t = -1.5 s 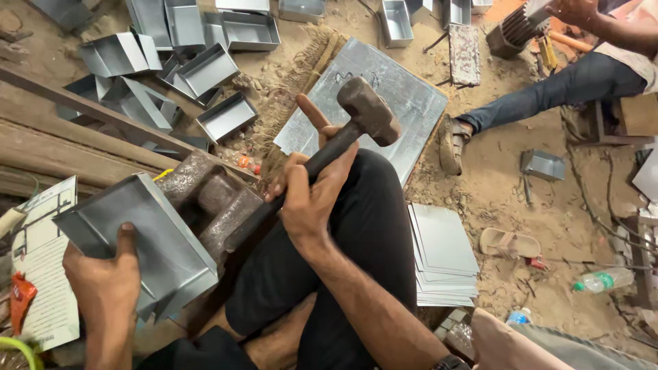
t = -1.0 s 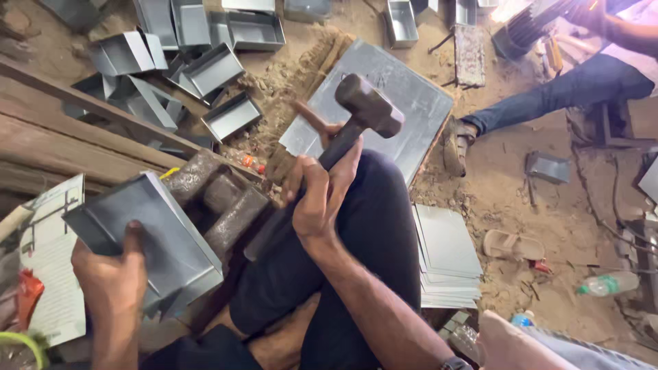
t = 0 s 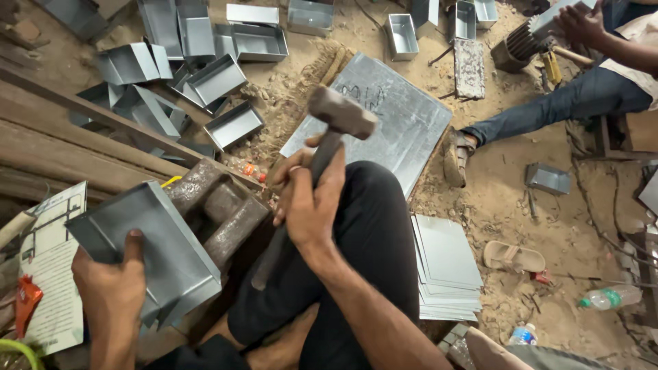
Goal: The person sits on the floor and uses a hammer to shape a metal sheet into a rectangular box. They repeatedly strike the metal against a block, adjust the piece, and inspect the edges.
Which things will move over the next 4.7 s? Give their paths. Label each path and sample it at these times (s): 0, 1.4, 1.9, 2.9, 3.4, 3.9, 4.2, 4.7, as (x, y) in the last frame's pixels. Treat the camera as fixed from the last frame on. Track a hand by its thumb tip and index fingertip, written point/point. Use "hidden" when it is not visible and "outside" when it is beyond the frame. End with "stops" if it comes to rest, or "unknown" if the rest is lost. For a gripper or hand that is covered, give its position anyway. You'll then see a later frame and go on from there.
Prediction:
small sledge hammer with dark handle: (324, 155) (307, 159) (283, 167) (282, 175) (276, 182) (281, 178) stops
left hand: (138, 232)/(93, 225) (136, 240)/(105, 234) (138, 240)/(98, 233) (139, 240)/(107, 236) (143, 235)/(90, 232) (146, 232)/(100, 225) (146, 232)/(111, 228) (148, 234)/(117, 230)
right hand: (298, 167)/(310, 142) (281, 183)/(294, 145) (265, 194)/(275, 163) (261, 183)/(253, 121) (256, 193)/(243, 171) (257, 205)/(261, 183) (263, 212)/(252, 161) (260, 208)/(260, 177)

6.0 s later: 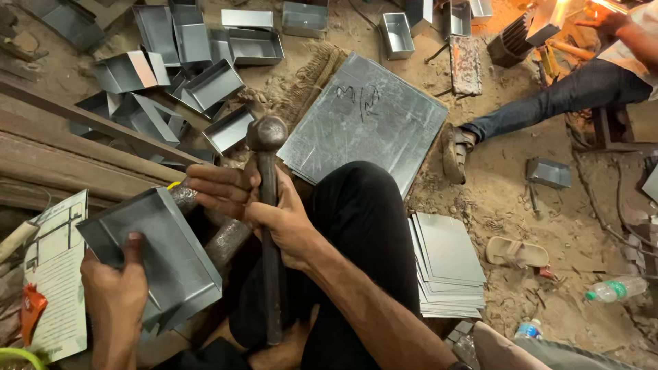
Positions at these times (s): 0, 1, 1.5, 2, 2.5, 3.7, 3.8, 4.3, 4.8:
small sledge hammer with dark handle: (268, 182) (287, 165) (241, 213) (223, 221) (229, 228) (249, 206) (255, 199) (268, 186) (261, 188)
folded sheet metal box: (152, 257) (161, 244) (168, 250) (164, 248) (160, 252) (71, 257) (76, 247) (139, 237) (140, 240)
left hand: (138, 233)/(111, 232) (147, 221)/(136, 215) (138, 232)/(120, 224) (129, 232)/(113, 232) (118, 236)/(131, 228) (131, 272)/(125, 253) (123, 270)/(109, 251) (186, 268)/(90, 212) (193, 270)/(114, 219)
right hand: (246, 219)/(250, 186) (264, 193)/(246, 145) (247, 217)/(229, 209) (201, 246)/(199, 213) (200, 256)/(220, 227) (230, 189)/(231, 206) (242, 178)/(236, 196) (265, 155)/(249, 179) (253, 162)/(243, 184)

